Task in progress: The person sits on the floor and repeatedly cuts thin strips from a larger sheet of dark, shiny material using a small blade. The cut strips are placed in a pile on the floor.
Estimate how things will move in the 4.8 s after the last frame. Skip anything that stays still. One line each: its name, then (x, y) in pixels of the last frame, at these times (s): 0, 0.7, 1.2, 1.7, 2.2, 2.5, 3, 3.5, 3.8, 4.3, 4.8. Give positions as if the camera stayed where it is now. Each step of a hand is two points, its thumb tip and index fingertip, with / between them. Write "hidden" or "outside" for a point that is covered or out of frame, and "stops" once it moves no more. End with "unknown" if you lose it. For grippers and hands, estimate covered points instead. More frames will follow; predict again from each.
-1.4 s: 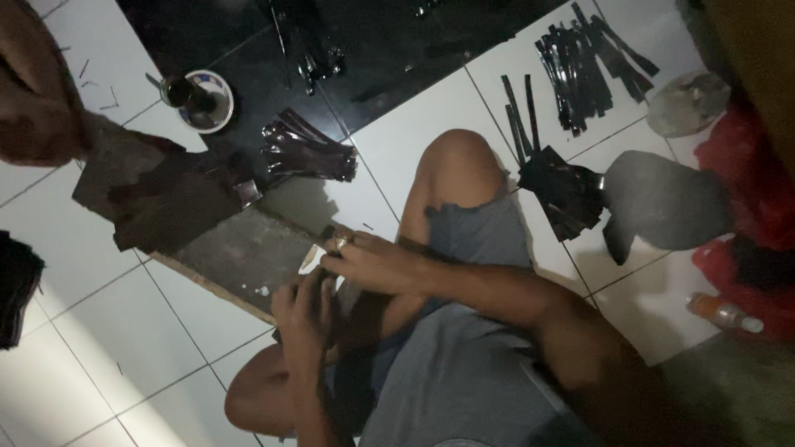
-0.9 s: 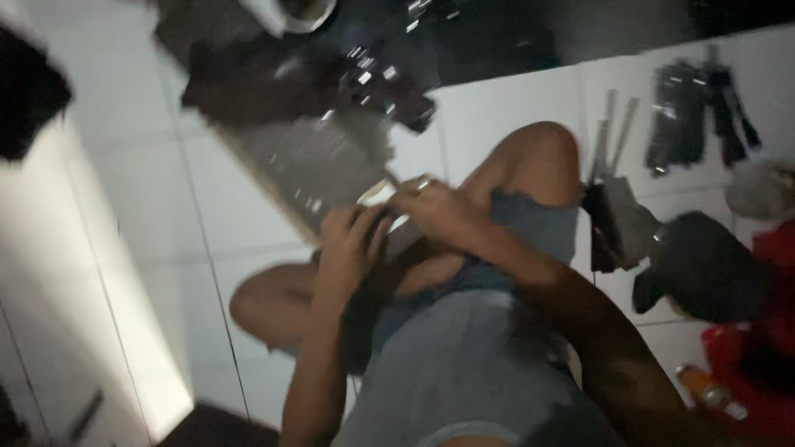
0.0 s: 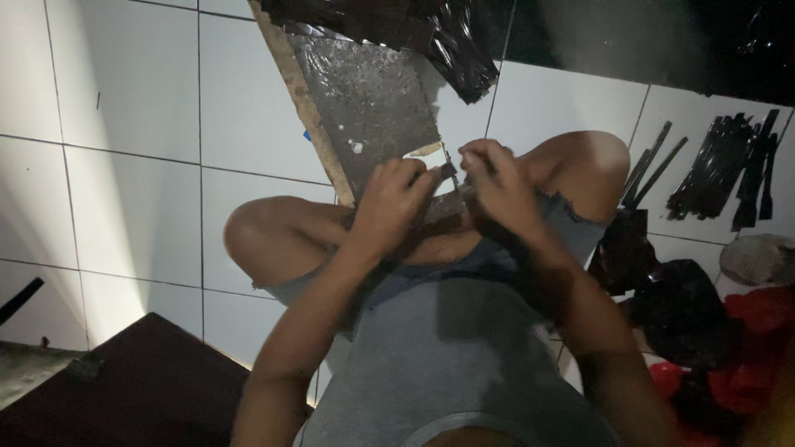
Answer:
thin dark shiny strip: (443, 171) (451, 167) (458, 164) (460, 162) (454, 152) (536, 109) hidden hidden hidden hidden hidden
thin dark shiny strip: hidden hidden hidden hidden hidden hidden hidden (414, 177) (431, 175) (433, 178) (442, 172)
left hand: (424, 191)/(435, 172) (430, 185)/(438, 169) (433, 186)/(443, 167) (440, 184)/(449, 167) (439, 190)/(451, 168) (431, 192)/(446, 167) (422, 175)/(426, 155) (429, 194)/(428, 165) (423, 189)/(428, 169) (426, 191)/(431, 176) (430, 191)/(437, 177)
right hand: (471, 159)/(463, 152) (462, 137)/(460, 147) (469, 128)/(468, 140) (470, 129)/(468, 143) (469, 123)/(468, 136) (558, 98)/(562, 104) (451, 261)/(446, 256) (448, 178)/(444, 162) (452, 179)/(445, 161) (464, 185)/(447, 169) (469, 163)/(464, 153)

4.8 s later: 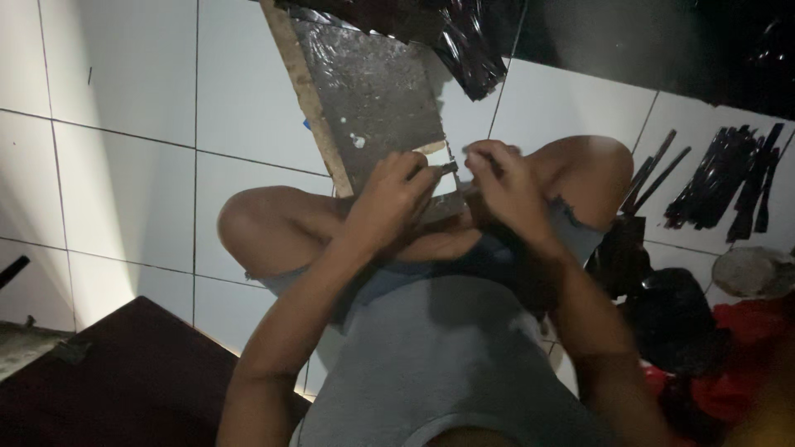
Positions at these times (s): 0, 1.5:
right hand: (471, 161)/(466, 151) (460, 139)/(460, 151)

